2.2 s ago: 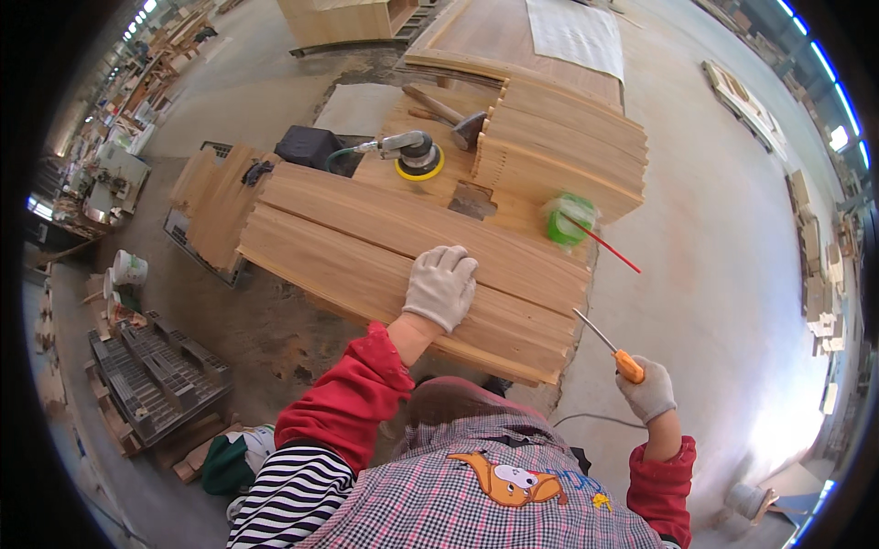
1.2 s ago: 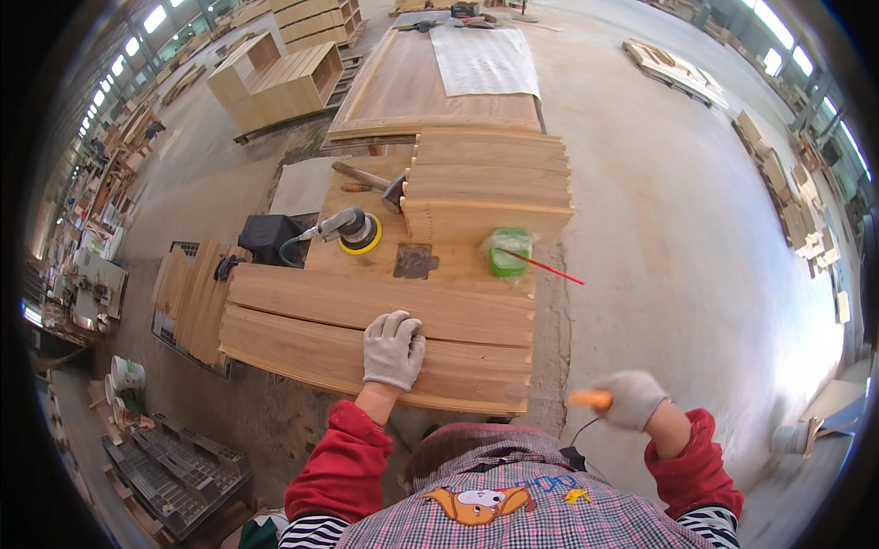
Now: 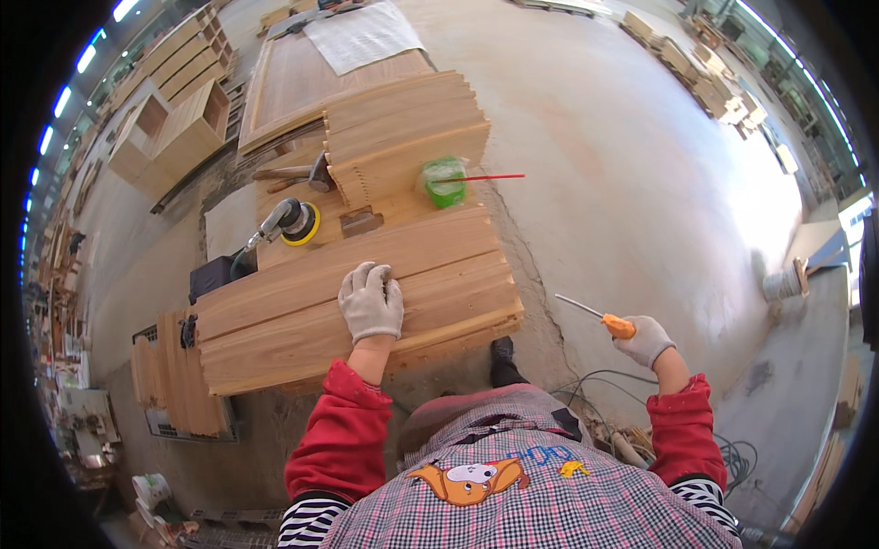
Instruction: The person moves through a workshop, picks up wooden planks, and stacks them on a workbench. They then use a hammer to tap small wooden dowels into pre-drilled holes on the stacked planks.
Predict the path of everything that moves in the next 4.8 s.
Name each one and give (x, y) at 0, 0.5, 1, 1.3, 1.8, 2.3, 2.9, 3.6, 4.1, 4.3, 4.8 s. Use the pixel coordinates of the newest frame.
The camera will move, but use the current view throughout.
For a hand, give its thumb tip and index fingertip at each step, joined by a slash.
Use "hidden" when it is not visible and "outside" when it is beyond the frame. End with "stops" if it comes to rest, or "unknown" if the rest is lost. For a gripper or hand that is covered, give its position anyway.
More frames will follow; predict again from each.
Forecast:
orange air blow gun: (615, 325) (611, 415) hidden hidden hidden hidden hidden hidden hidden hidden hidden
left hand: (390, 283)/(386, 273) (379, 268)/(377, 261) (389, 248)/(387, 240) (476, 245)/(473, 234) (477, 282)/(478, 272) (221, 331)/(219, 323) unknown
right hand: (618, 339)/(616, 335) (610, 429)/(613, 422) unknown

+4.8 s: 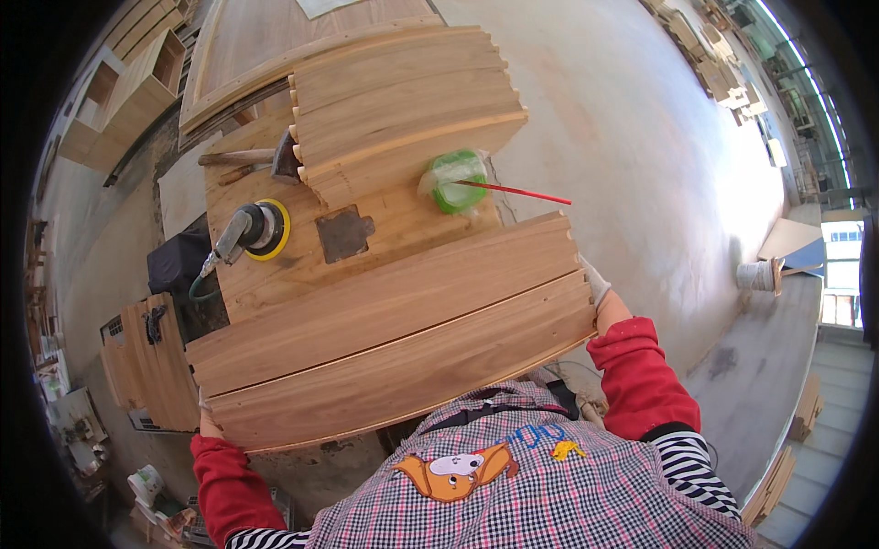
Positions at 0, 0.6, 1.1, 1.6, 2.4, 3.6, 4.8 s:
right hand: (569, 246)/(545, 260) (571, 247)/(548, 260) (591, 265)/(572, 275) (591, 278)/(578, 289) (548, 242)/(533, 243) (498, 176)/(490, 154) (506, 166)/(499, 147)

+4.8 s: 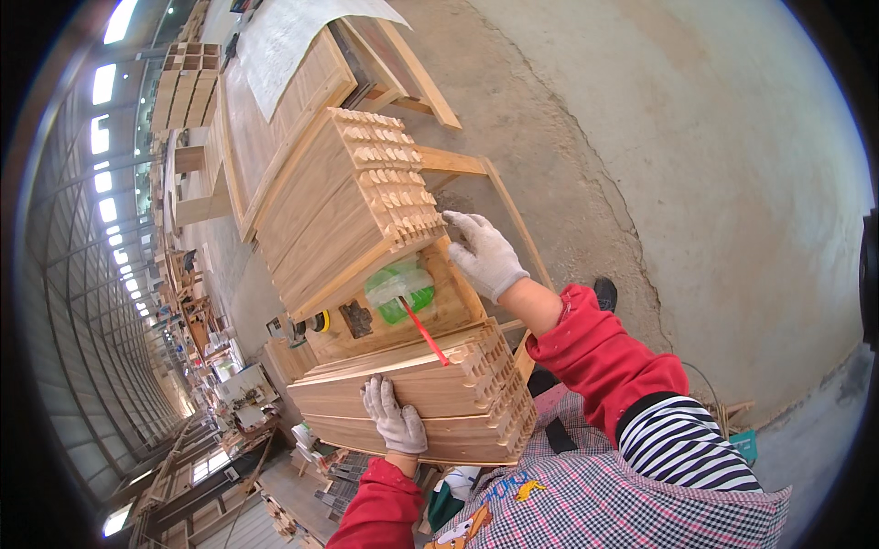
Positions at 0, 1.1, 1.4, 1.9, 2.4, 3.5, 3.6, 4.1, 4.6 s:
right hand: (454, 248)/(448, 218) (456, 247)/(457, 216) (455, 249)/(453, 219) (454, 245)/(454, 217) (455, 243)/(453, 217) (443, 251)/(439, 224) (441, 252)/(437, 223) (435, 255)/(429, 224) (428, 259)/(416, 227)

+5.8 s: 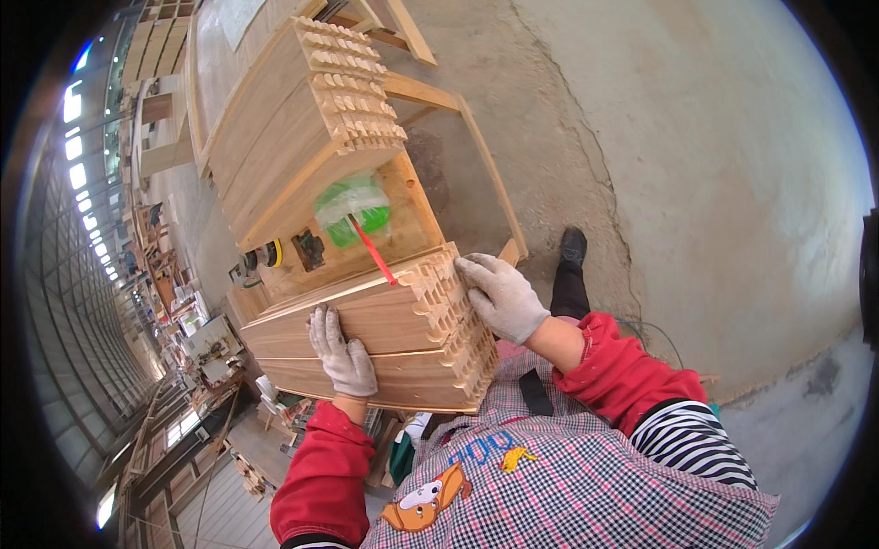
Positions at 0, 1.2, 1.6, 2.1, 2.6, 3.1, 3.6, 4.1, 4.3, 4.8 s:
left hand: (353, 341)/(332, 311) (351, 343)/(331, 310) (353, 343)/(332, 310) (355, 342)/(333, 310) (366, 336)/(341, 306) (367, 331)/(340, 308) (374, 436)/(365, 427) (405, 439)/(403, 434) (405, 439)/(407, 435) (389, 435)/(395, 435)
right hand: (477, 289)/(463, 261) (470, 302)/(451, 275) (465, 305)/(445, 277) (461, 312)/(439, 282) (490, 292)/(472, 262) (584, 301)/(582, 290) (498, 354)/(496, 337) (377, 381)/(379, 370) (345, 385)/(349, 377) (306, 374)/(311, 367)

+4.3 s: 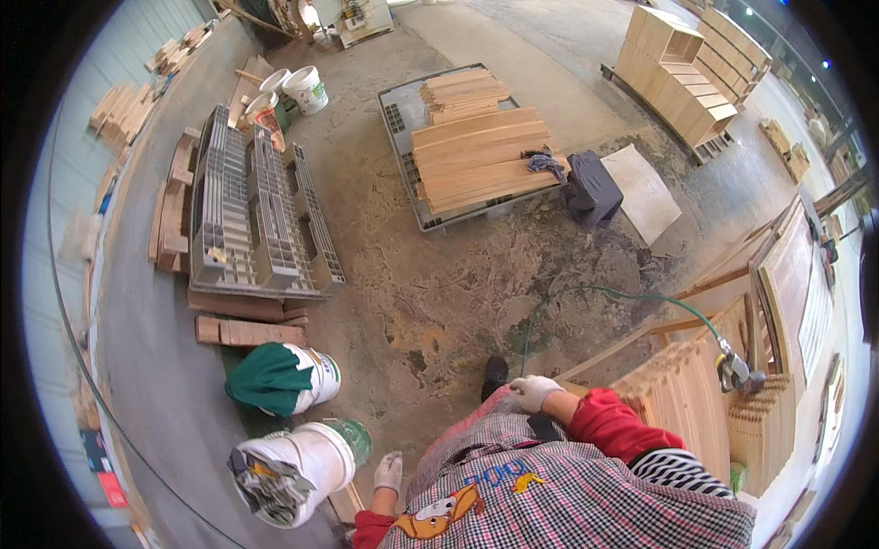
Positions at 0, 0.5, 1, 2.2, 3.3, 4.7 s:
long wooden plank with dovetail ends: (494, 189) (494, 189) (494, 189) (496, 192) (504, 168) (610, 283)
long wooden plank with dovetail ends: (474, 126) (474, 126) (474, 126) (474, 126) (490, 123) (511, 135)
left hand: (400, 458)/(401, 453) (352, 394)/(350, 398) (325, 205)/(328, 205) (410, 138)/(410, 135) (427, 135)/(425, 132) (412, 121)/(410, 123)
right hand: (517, 397)/(515, 390) (485, 286)/(486, 286) (476, 246)/(480, 252) (485, 191)/(499, 207) (475, 169)/(480, 177) (599, 295)/(599, 302)

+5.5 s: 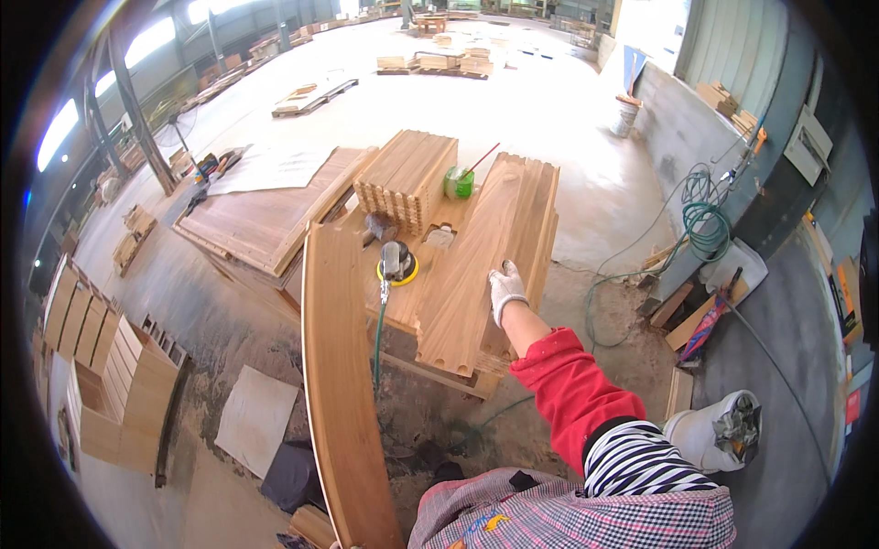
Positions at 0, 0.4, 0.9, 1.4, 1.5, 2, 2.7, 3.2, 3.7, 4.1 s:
long wooden plank with dovetail ends: (474, 261) (470, 234) (470, 234) (470, 234) (470, 234) (470, 234) (470, 234) (464, 245) (471, 244) (462, 229)
long wooden plank with dovetail ends: (343, 391) (376, 299) (509, 250) (564, 187) (520, 197) (539, 297) (516, 258) stops
left hand: (357, 548)/(352, 539) (320, 451)/(321, 442) (426, 364)/(429, 362) (526, 298)/(497, 266) (428, 259)/(411, 261) (452, 411)/(435, 404) (481, 376)/(469, 375) (409, 345)/(393, 354) (442, 322)/(412, 336) (444, 463)/(437, 463)
right hand: (490, 272)/(503, 264) (507, 248)/(512, 240) (528, 261)/(522, 258) (610, 187)/(599, 186) (600, 210)/(593, 215) (542, 261)/(545, 259) (559, 252)/(558, 242) (554, 254)/(558, 237) (541, 246)/(551, 237) (559, 307)/(556, 315)

